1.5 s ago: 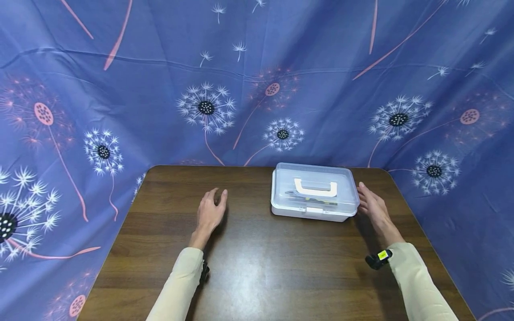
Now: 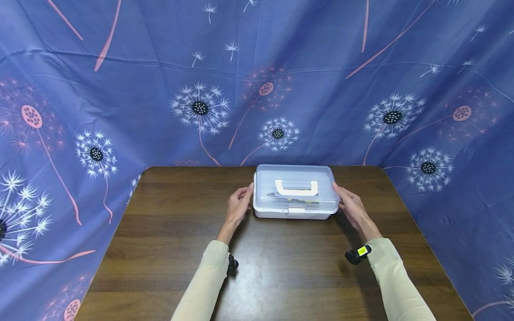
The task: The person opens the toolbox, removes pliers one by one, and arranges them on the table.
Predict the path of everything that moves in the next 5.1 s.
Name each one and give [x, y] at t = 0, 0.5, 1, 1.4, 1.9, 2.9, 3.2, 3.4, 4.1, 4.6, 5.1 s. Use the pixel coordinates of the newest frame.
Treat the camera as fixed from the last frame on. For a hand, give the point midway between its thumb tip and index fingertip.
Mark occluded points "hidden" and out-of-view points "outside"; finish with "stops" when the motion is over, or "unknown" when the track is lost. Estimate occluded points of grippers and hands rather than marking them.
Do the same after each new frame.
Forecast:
translucent white plastic toolbox: [296, 192] [284, 193] [282, 196] [279, 201] [277, 209] [276, 229] stops
left hand: [256, 187] [251, 186] [247, 189] [244, 194] [240, 202] [235, 225] [232, 221] [231, 216] [233, 210] stops
right hand: [341, 186] [328, 187] [325, 190] [324, 194] [323, 203] [324, 223] [331, 230] [332, 244] [292, 261] [282, 261] [283, 268]

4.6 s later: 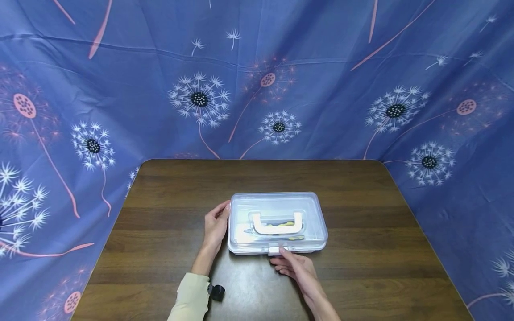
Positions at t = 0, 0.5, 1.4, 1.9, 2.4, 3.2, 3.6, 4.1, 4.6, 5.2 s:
translucent white plastic toolbox: [277, 224] [277, 224] [277, 224] [277, 224] [277, 224] [277, 222] [278, 221] [277, 218] [277, 212] [276, 209]
right hand: [282, 255] [283, 262] [284, 266] [296, 266] [323, 249] [332, 238] [334, 226] [333, 201] [331, 177] [323, 175]

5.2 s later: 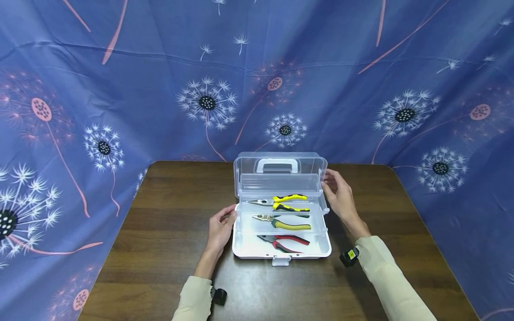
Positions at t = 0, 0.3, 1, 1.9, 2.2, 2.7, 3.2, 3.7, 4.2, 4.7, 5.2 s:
yellow and black needle-nose pliers: [277, 202] [277, 202] [277, 202] [277, 202] [277, 202] [277, 202] [269, 179] [269, 180] [272, 172] [302, 167] [327, 173]
right hand: [329, 178] [326, 176] [319, 183] [325, 166] [312, 163] [288, 174] [280, 180] [278, 181] [282, 172] [311, 165] [336, 173]

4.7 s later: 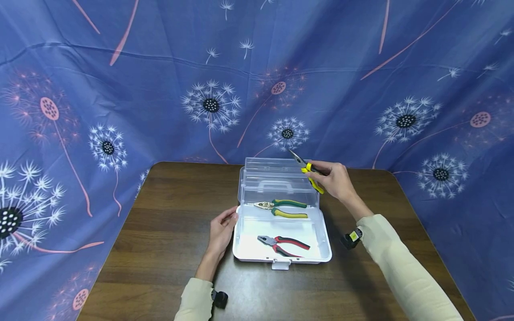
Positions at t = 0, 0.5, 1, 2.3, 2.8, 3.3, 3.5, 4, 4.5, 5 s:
yellow and black needle-nose pliers: [308, 169] [330, 176] [339, 202] [343, 221] stops
right hand: [313, 168] [338, 176] [347, 203] [351, 214] [335, 196] [306, 198] [296, 202] [284, 207] [279, 212] [283, 201]

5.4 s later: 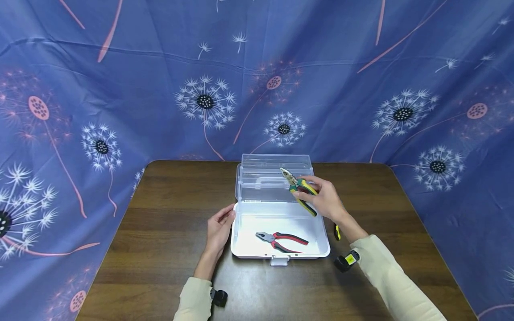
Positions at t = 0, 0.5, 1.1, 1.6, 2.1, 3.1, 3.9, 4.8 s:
green and yellow pliers: [298, 187] [336, 188] [361, 203] [363, 217] stops
right hand: [302, 187] [338, 187] [366, 203] [371, 216] [373, 216] [319, 223] [284, 239] [278, 247]

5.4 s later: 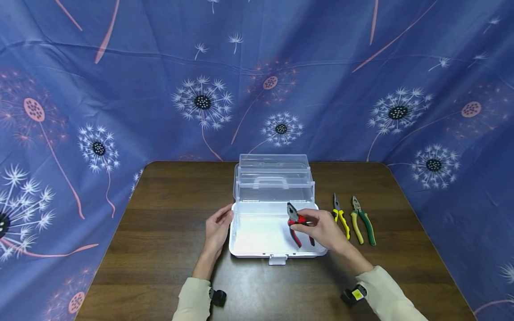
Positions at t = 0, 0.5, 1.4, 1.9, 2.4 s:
red and black pliers: [298, 223] [329, 209] [380, 211] [387, 221] [383, 223]
right hand: [297, 226] [333, 208] [388, 207] [394, 217] [392, 220]

